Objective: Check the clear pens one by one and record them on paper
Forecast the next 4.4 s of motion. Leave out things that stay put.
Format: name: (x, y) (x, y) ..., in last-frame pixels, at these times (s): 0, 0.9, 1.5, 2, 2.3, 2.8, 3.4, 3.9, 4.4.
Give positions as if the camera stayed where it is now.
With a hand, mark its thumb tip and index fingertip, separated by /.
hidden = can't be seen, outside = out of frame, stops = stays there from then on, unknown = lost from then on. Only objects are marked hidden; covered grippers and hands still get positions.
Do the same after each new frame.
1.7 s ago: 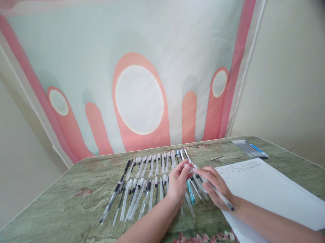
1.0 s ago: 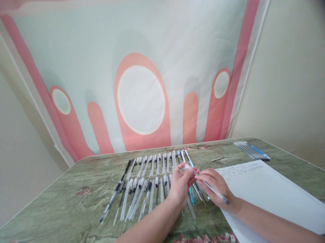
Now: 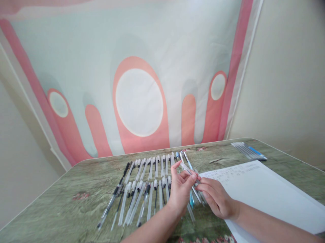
clear pen with black end: (198, 180) (191, 172) (238, 146) (240, 149) stops
clear pen cap: (185, 169) (173, 163) (227, 137) (231, 143) stops
white paper with handwriting: (268, 201) (268, 201) (268, 201) (268, 201) (268, 201) (268, 201) (268, 201) (269, 203) (282, 216)
left hand: (195, 175)/(183, 163) (183, 166)/(170, 159) (231, 228)/(231, 206) (232, 237)/(229, 212) (233, 239)/(227, 215) (233, 241)/(225, 220) stops
right hand: (206, 194)/(197, 189) (197, 179)/(193, 176) (241, 150)/(242, 153) (244, 154)/(246, 157) (244, 154)/(248, 157) (242, 153)/(246, 157) (241, 153)/(244, 156) (237, 172)/(233, 165) (250, 177)/(248, 175)

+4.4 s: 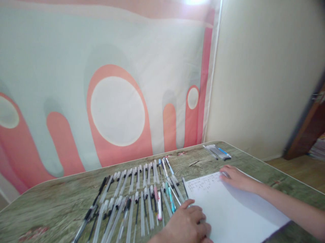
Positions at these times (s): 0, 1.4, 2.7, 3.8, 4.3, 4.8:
light blue and white pen: (170, 167) (170, 167) (179, 162) (170, 172) (170, 168) (170, 168)
thin ink refill: hidden hidden hidden (163, 166) (147, 160) (147, 161)
white paper with handwriting: (234, 206) (217, 196) stops
right hand: (221, 176)/(220, 174) (197, 156)/(197, 156) (180, 163)/(180, 164) (167, 169)/(168, 171) (170, 167)/(170, 168) (170, 168)/(170, 168)

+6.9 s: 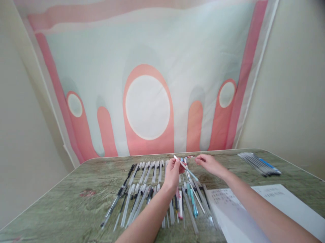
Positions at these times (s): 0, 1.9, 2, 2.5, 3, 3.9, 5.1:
light blue and white pen: (187, 169) (192, 179) (191, 179) (196, 178) (197, 177) (196, 174) (195, 175)
small white pen tip: hidden hidden hidden (205, 158) (201, 166) (199, 166) (198, 166)
left hand: (180, 159)/(181, 161) (193, 168)/(194, 170) (194, 168)/(194, 171) (200, 172)/(200, 173) (201, 173)/(201, 174) (200, 172)/(201, 171) (200, 171)/(200, 172)
right hand: (195, 160)/(195, 163) (208, 173)/(206, 178) (209, 174)/(207, 178) (206, 158)/(203, 157) (204, 165)/(200, 164) (202, 167)/(195, 164) (200, 166)/(195, 166)

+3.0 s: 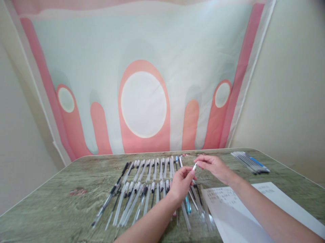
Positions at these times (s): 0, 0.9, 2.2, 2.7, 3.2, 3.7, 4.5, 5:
light blue and white pen: (191, 175) (190, 173) (189, 173) (189, 174) (189, 173) (189, 173) (190, 173) (192, 187)
right hand: (198, 163)/(195, 163) (197, 165)/(190, 163) (195, 164)/(190, 165) (195, 164)/(192, 165) (197, 160)/(189, 163) (195, 163)/(187, 162) (195, 163)/(188, 164) (194, 176)/(186, 169)

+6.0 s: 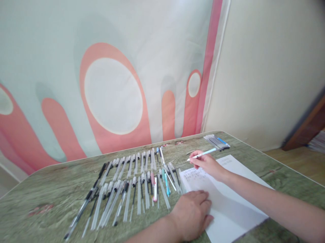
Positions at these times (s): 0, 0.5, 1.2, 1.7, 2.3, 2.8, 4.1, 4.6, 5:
light blue and white pen: (203, 155) (215, 164) (215, 166) (215, 165) (218, 162) (200, 147) (186, 159) (191, 173) (189, 175)
small white pen tip: (189, 160) (204, 171) (204, 173) (204, 172) (205, 168) (187, 148) (182, 153) (189, 154) (187, 156)
left hand: (215, 221)/(213, 206) (214, 220)/(212, 206) (213, 219)/(212, 206) (213, 219)/(213, 205) (213, 219)/(213, 205) (214, 225)/(210, 209) (211, 221)/(207, 210) (181, 169)/(180, 165) (179, 165)/(180, 165)
right hand: (191, 158)/(190, 158) (204, 169)/(207, 172) (204, 170)/(207, 173) (205, 169)/(208, 173) (206, 165)/(208, 168) (190, 148)/(187, 149) (177, 161)/(177, 155) (183, 170)/(181, 163) (182, 172)/(180, 163)

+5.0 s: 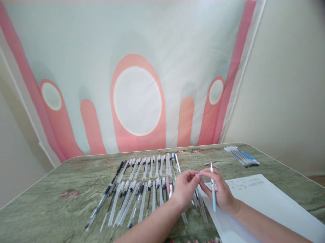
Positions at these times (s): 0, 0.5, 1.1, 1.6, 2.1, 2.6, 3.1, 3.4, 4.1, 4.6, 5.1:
light blue and white pen: (213, 187) (215, 195) (212, 192) (211, 192) (197, 177) (198, 178) (211, 160) (211, 159) (230, 153) (235, 155) (234, 155)
small white pen tip: (211, 166) (196, 174) (194, 172) hidden hidden hidden hidden hidden hidden hidden hidden
translucent white pen cap: (199, 175) (187, 167) (190, 167) (193, 170) (182, 163) (185, 165) (204, 145) (205, 145) (219, 147) (226, 149) (226, 149)
white paper with handwriting: (258, 209) (258, 209) (261, 205) (266, 202) (267, 202) (272, 203) (307, 208) stops
left hand: (202, 174)/(202, 175) (185, 163)/(184, 164) (192, 167)/(190, 167) (200, 175)/(192, 167) (191, 168)/(181, 159) (196, 171)/(183, 160) (221, 207)/(223, 199) (238, 240)/(225, 215) (233, 235)/(225, 221) outside/(225, 221) outside/(225, 220)
right hand: (204, 183)/(203, 173) (206, 187)/(200, 180) (204, 186)/(201, 182) (203, 185)/(196, 182) (205, 188)/(198, 184) (205, 191)/(196, 187) (215, 169)/(209, 165) (214, 166)/(209, 162) (233, 157)/(232, 156) (237, 158)/(239, 159) (238, 159)/(239, 161)

